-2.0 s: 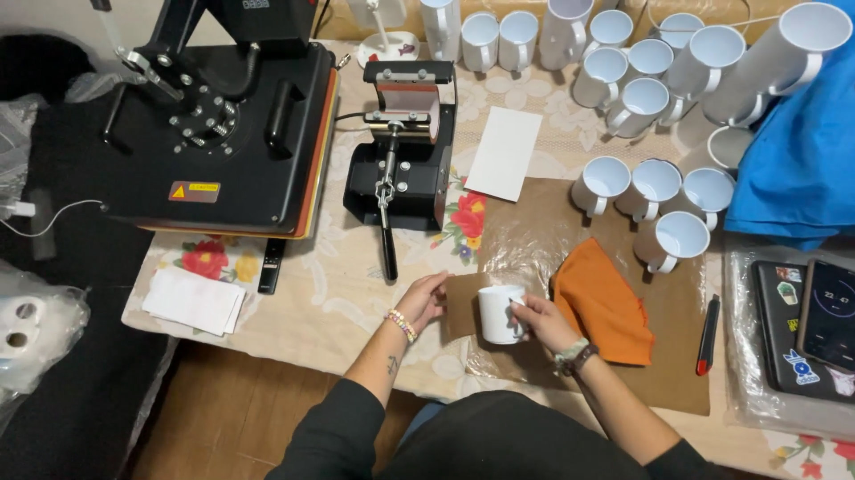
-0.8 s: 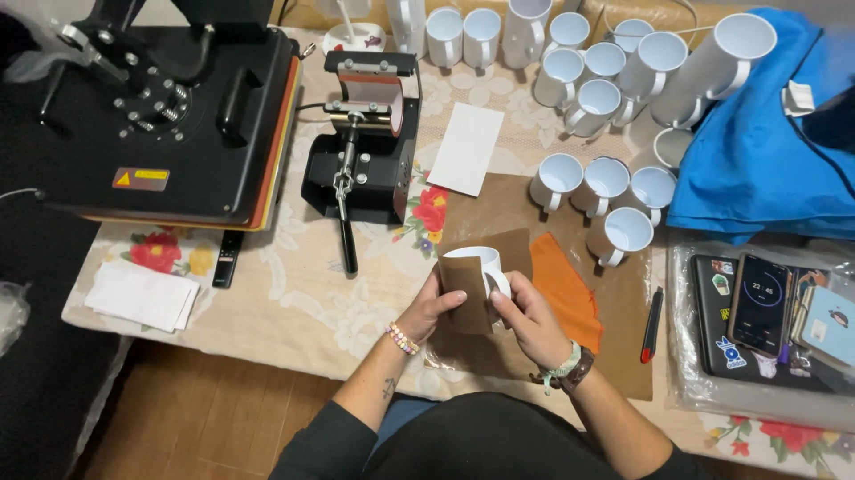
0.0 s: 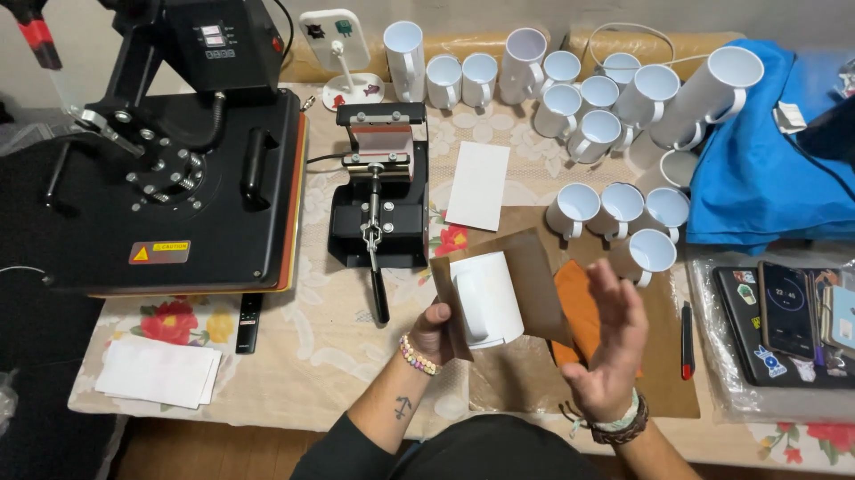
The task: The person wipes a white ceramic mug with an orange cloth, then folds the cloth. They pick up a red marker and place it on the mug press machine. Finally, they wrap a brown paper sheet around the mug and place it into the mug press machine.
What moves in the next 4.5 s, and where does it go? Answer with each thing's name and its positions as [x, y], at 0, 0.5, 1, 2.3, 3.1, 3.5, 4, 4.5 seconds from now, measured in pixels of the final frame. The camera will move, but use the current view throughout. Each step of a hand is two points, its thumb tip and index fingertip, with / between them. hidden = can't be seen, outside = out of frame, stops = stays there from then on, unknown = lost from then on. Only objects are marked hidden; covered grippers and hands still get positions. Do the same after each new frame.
white ceramic mug: [485, 300] [496, 317] [508, 307] [506, 302] [516, 289] [583, 297] [573, 301] [517, 299]
brown paper sheet: [526, 283] [480, 313] [496, 308] [494, 303] [514, 319] [578, 320] [573, 325] [518, 308]
white paper sheet: [477, 185] [477, 185] [477, 185] [477, 185] [477, 185] [477, 185] [487, 187] [474, 302]
left hand: [451, 311]/[484, 281] [479, 326]/[511, 296] [505, 316]/[504, 268] [508, 309]/[503, 262] [485, 314]/[475, 252] [474, 244]/[470, 249] [481, 224]/[481, 224] [463, 325]/[462, 317]
right hand: [566, 366]/[624, 283] [506, 378]/[532, 329] [529, 347]/[538, 322] [539, 348]/[536, 314] [544, 316]/[557, 303] [608, 325]/[622, 315] [596, 328]/[608, 321] [538, 309]/[551, 301]

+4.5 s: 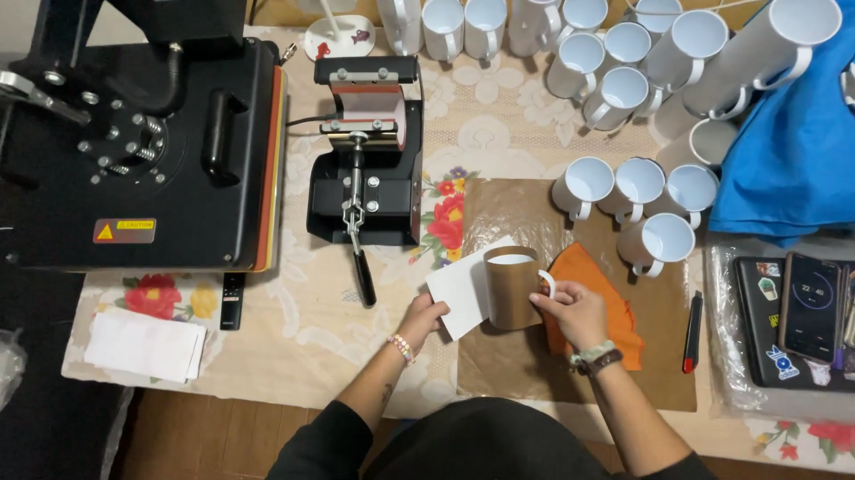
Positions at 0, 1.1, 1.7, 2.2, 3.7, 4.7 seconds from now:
white ceramic mug: [512, 285] [478, 285] [478, 350] [480, 363] [489, 326] [495, 318]
brown paper sheet: [512, 295] [503, 302] [488, 402] [482, 421] [483, 330] [495, 325]
white paper sheet: [465, 287] [475, 341] [530, 385] [529, 382] [470, 394] [480, 379]
left hand: [452, 310]/[453, 299] [493, 329]/[465, 247] [489, 390]/[481, 293] [487, 397]/[486, 304] [466, 332]/[500, 283] [480, 317]/[495, 264]
right hand: [533, 298]/[548, 288] [512, 315]/[523, 300] [535, 356]/[546, 364] [534, 382]/[548, 365] [506, 386]/[518, 354] [516, 365]/[519, 349]

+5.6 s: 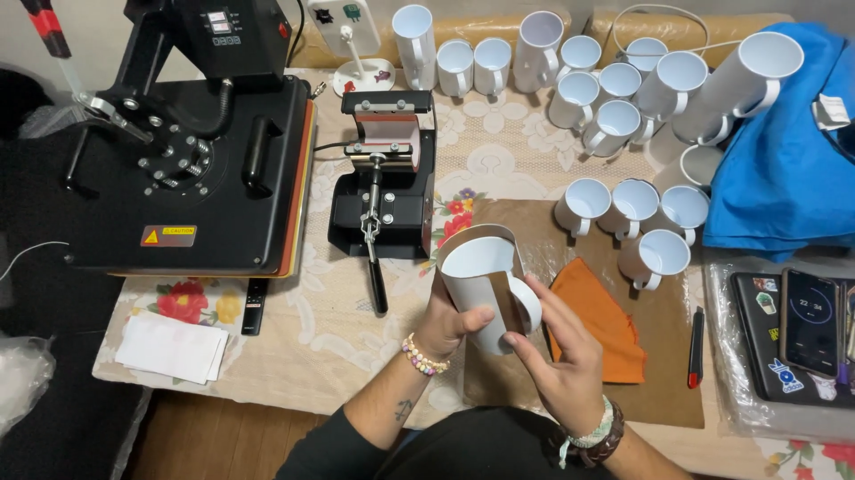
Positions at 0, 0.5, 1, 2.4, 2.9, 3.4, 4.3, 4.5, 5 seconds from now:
white ceramic mug: [486, 287] [490, 306] [494, 355] [506, 338] [560, 337] [510, 273] [442, 155] [444, 156] [414, 139]
brown paper sheet: [505, 304] [504, 260] [514, 400] [512, 365] [582, 337] [516, 267] [431, 140] [434, 142] [413, 136]
white paper sheet: [476, 304] [476, 346] [465, 399] [506, 317] [559, 321] [518, 292] [447, 167] [450, 168] [433, 155]
left hand: [493, 308]/[488, 250] [511, 352]/[462, 260] [519, 378]/[465, 314] [497, 348]/[504, 346] [557, 362]/[561, 355] [448, 341]/[442, 313] [394, 306]/[386, 288] stops
right hand: [509, 336]/[523, 290] [522, 339]/[542, 297] [536, 369]/[547, 339] [529, 377]/[531, 369] [574, 360]/[577, 362] [539, 289]/[540, 269] [456, 153]/[466, 153] [453, 152]/[463, 147] [426, 145]/[445, 143]

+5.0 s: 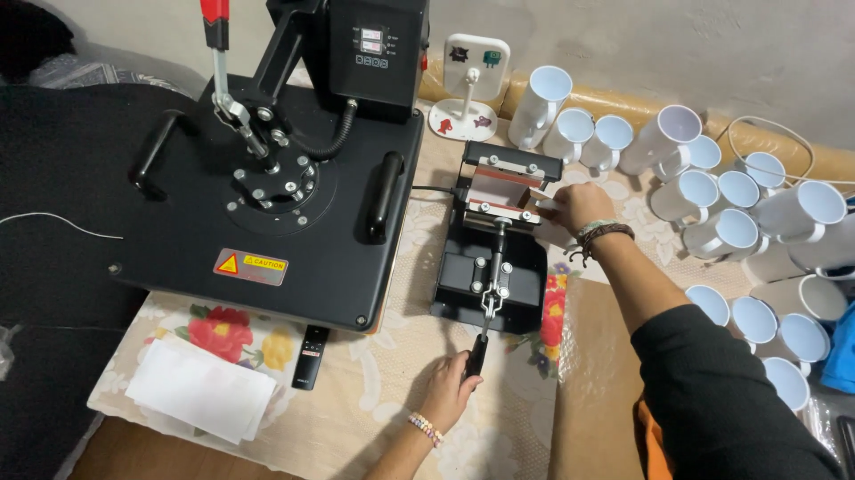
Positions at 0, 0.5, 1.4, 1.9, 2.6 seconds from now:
white ceramic mug: [537, 205] [500, 191] [494, 188] [512, 182] [512, 182]
brown paper sheet: [532, 200] [499, 178] [487, 173] [511, 175] [511, 175]
mug press lever with black grip: [476, 359] [478, 363] [479, 385] [514, 296] [521, 190]
left hand: [479, 378]/[470, 357] [488, 392]/[469, 351] [494, 407]/[477, 366] [534, 292]/[501, 300] [539, 193]/[513, 214]
right hand: [542, 212]/[563, 214] [537, 189]/[540, 194] [516, 184]/[501, 176] [586, 180]/[587, 164] [577, 343]/[574, 336]

